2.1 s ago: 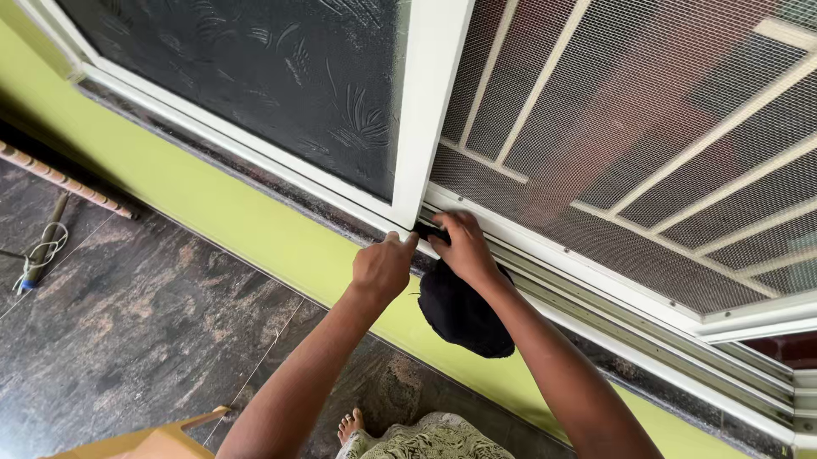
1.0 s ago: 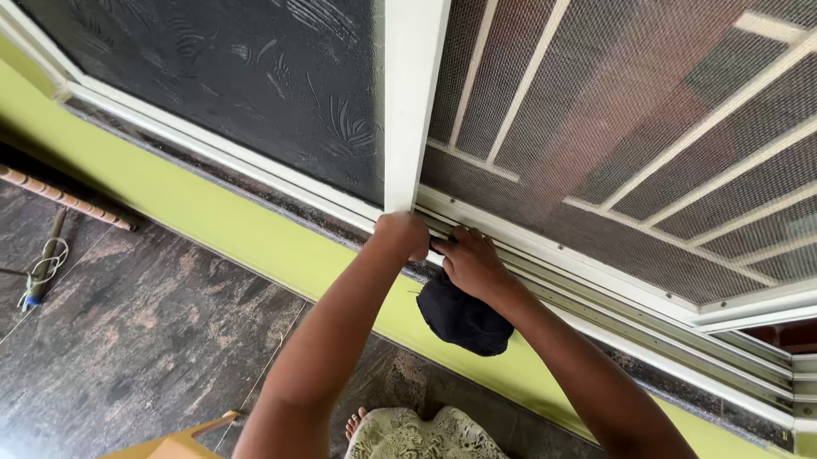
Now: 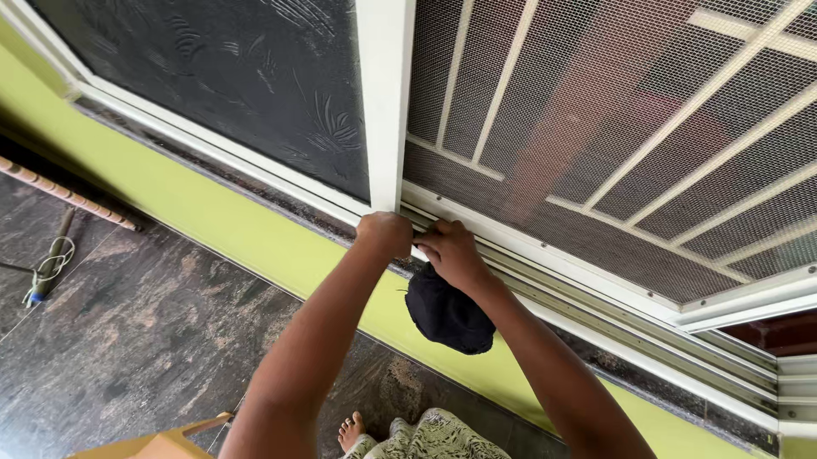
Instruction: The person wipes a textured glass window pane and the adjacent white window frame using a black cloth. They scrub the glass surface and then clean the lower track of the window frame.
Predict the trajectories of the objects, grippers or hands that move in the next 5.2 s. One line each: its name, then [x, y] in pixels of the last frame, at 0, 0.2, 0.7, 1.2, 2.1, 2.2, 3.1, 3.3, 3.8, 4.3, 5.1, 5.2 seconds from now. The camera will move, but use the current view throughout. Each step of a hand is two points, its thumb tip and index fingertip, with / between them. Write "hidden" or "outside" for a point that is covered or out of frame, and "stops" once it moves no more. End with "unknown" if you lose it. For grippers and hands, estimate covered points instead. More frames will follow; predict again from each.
black cloth: [448, 310] [457, 309] [491, 320] [531, 338] [609, 377] [614, 379] [616, 391] [604, 384] [493, 335] [463, 291] [372, 300] [338, 302]
left hand: [396, 250]/[397, 245] [394, 251]/[399, 253] [456, 247]/[453, 244] [499, 263]/[495, 262] [567, 301]/[559, 309] [571, 305]/[565, 311] [562, 316]/[562, 317] [540, 318]/[540, 314] [447, 266]/[449, 260] [412, 233]/[418, 212] [319, 281]/[303, 241] [289, 289]/[280, 251]
right hand: [425, 249]/[418, 241] [443, 254]/[428, 249] [490, 270]/[472, 264] [530, 286]/[513, 280] [609, 325]/[590, 318] [616, 329]/[597, 321] [619, 338]/[600, 322] [587, 324]/[568, 308] [469, 271]/[468, 272] [479, 233]/[474, 227] [353, 241]/[349, 242] [333, 250]/[328, 252]

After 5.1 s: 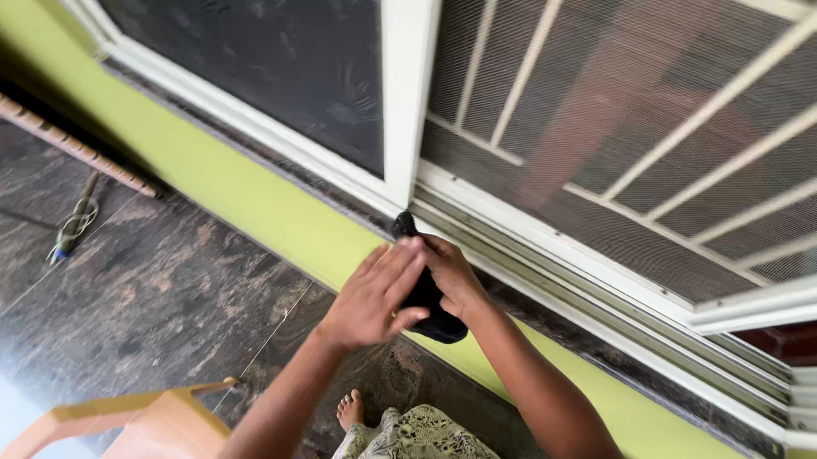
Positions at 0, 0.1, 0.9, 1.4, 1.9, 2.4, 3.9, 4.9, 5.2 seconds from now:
black cloth: [434, 303] [397, 303] [492, 310] [529, 316] [570, 332] [511, 302] [503, 314] [468, 293] [456, 283]
left hand: [399, 288]/[386, 246] [354, 290]/[344, 251] [446, 234]/[446, 224] [450, 248]/[466, 236] [546, 297]/[551, 266] [457, 226]/[464, 219] [472, 259]/[469, 245] [437, 236]/[434, 224] [449, 248]/[445, 236]
right hand: [417, 244]/[409, 243] [394, 251]/[387, 252] [475, 247]/[469, 223] [486, 250]/[479, 243] [572, 281]/[568, 280] [481, 235]/[474, 220] [498, 260]/[490, 242] [463, 246]/[454, 230] [472, 241]/[464, 222]

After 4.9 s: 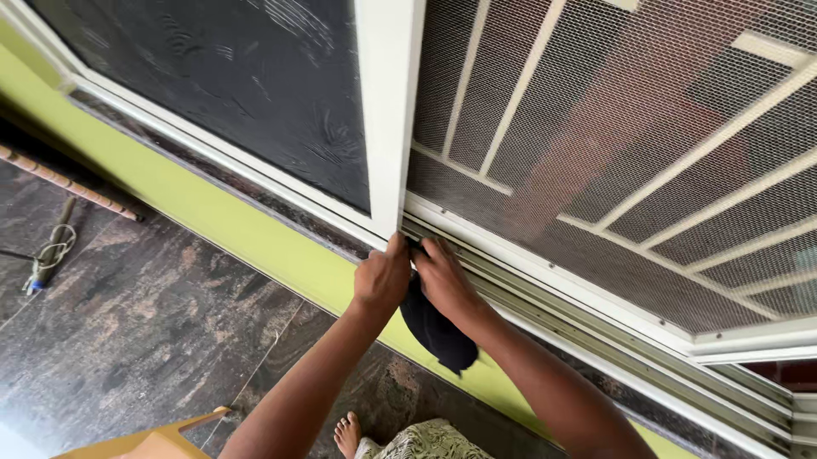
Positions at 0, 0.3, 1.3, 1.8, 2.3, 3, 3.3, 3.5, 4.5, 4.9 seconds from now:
black cloth: [435, 323] [423, 312] [437, 303] [427, 303] [439, 307] [468, 324] [434, 301] [442, 306] [605, 394] [561, 368]
left hand: [401, 263]/[398, 250] [416, 274]/[411, 261] [422, 247]/[420, 235] [420, 245]/[428, 232] [418, 248]/[424, 239] [449, 262]/[446, 251] [424, 246]/[421, 229] [427, 250]/[430, 237] [622, 364]/[628, 341] [481, 261]/[500, 248]
right hand: [429, 273]/[418, 256] [437, 267]/[428, 248] [449, 250]/[446, 245] [447, 257]/[443, 226] [456, 254]/[449, 250] [479, 266]/[465, 235] [440, 252]/[432, 230] [453, 263]/[445, 240] [659, 364]/[653, 342] [533, 280]/[515, 252]

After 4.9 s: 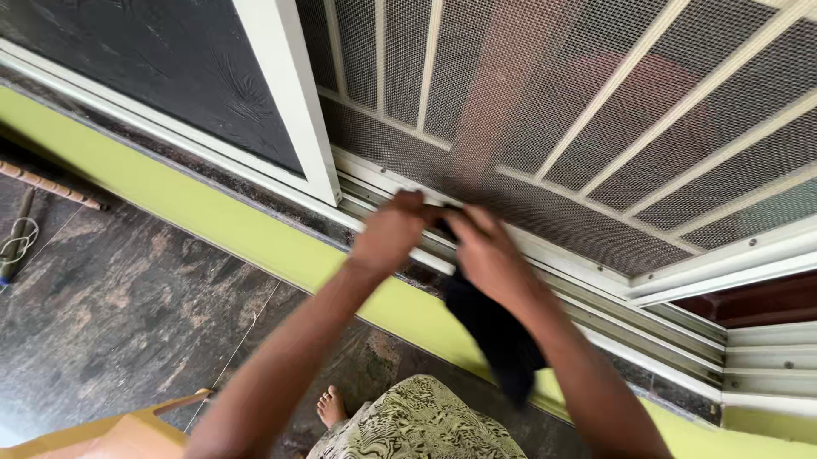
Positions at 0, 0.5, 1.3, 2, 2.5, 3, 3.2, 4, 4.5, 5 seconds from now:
black cloth: [493, 326] [425, 305] [408, 290] [420, 301] [420, 290] [418, 292] [419, 291] [453, 308] [496, 326] [528, 341]
left hand: [419, 226]/[438, 213] [391, 247]/[408, 240] [367, 234]/[369, 231] [371, 234]/[374, 231] [385, 225]/[389, 210] [391, 238]/[402, 233] [392, 230]/[396, 233] [443, 250]/[446, 248] [489, 274]/[515, 262] [533, 295]/[581, 268]
right hand: [469, 244]/[450, 217] [422, 249]/[424, 239] [402, 244]/[385, 229] [404, 246]/[393, 236] [422, 243]/[409, 231] [425, 245]/[416, 232] [420, 244]/[420, 228] [472, 266]/[458, 255] [519, 290]/[506, 276] [558, 310]/[542, 293]

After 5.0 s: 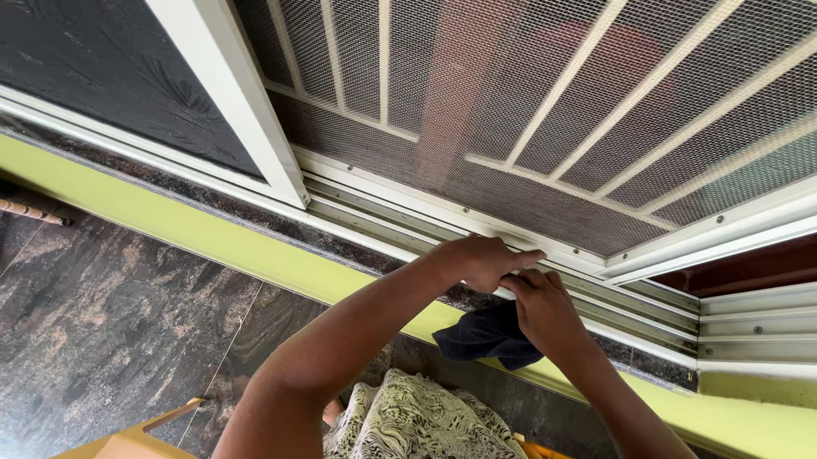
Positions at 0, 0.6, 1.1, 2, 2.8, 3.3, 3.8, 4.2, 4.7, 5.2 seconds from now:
black cloth: [489, 333] [494, 340] [378, 302] [357, 297] [274, 282] [339, 275] [331, 279] [347, 277] [350, 275] [334, 270]
left hand: [492, 286]/[540, 254] [478, 287]/[494, 255] [355, 252]/[381, 209] [344, 297]/[352, 276] [256, 238]/[243, 203] [312, 221]/[313, 208] [302, 232]/[309, 216] [312, 243]/[324, 217] [346, 228]/[355, 214] [308, 229]/[318, 209]
right hand: [518, 299]/[501, 282] [499, 287]/[493, 271] [383, 247]/[377, 234] [367, 270]/[366, 253] [290, 235]/[285, 226] [329, 226]/[326, 215] [326, 219]/[320, 208] [352, 234]/[341, 222] [363, 240]/[363, 225] [337, 219]/[329, 203]

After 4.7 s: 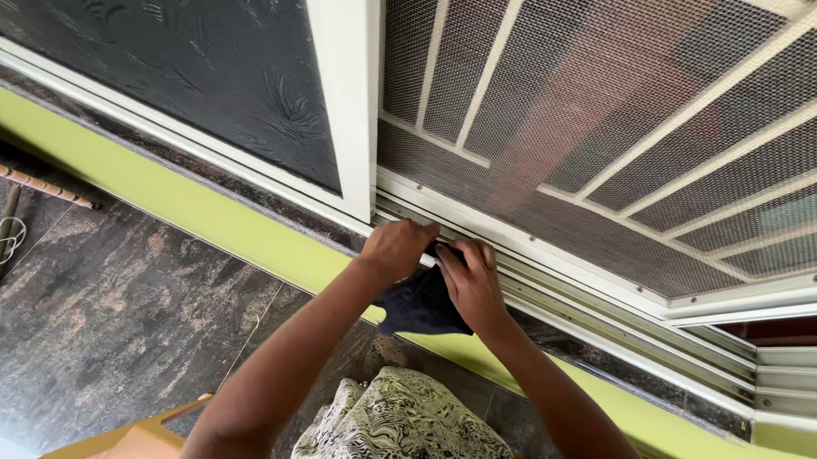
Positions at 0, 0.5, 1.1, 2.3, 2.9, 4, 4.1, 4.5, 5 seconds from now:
black cloth: [423, 301] [405, 294] [396, 294] [611, 391] [676, 394] [472, 309] [468, 309] [471, 309] [455, 307]
left hand: [417, 250]/[425, 236] [376, 250]/[387, 229] [363, 250]/[403, 232] [617, 352]/[618, 343] [616, 303]/[643, 284] [407, 238]/[410, 221] [407, 239]/[408, 228] [410, 237]/[412, 224] [395, 256]/[405, 220]
right hand: [438, 265]/[440, 250] [408, 241]/[402, 225] [408, 262]/[408, 232] [643, 362]/[638, 340] [676, 338]/[666, 304] [434, 233]/[424, 200] [433, 237]/[430, 201] [437, 237]/[429, 214] [423, 227]/[416, 207]

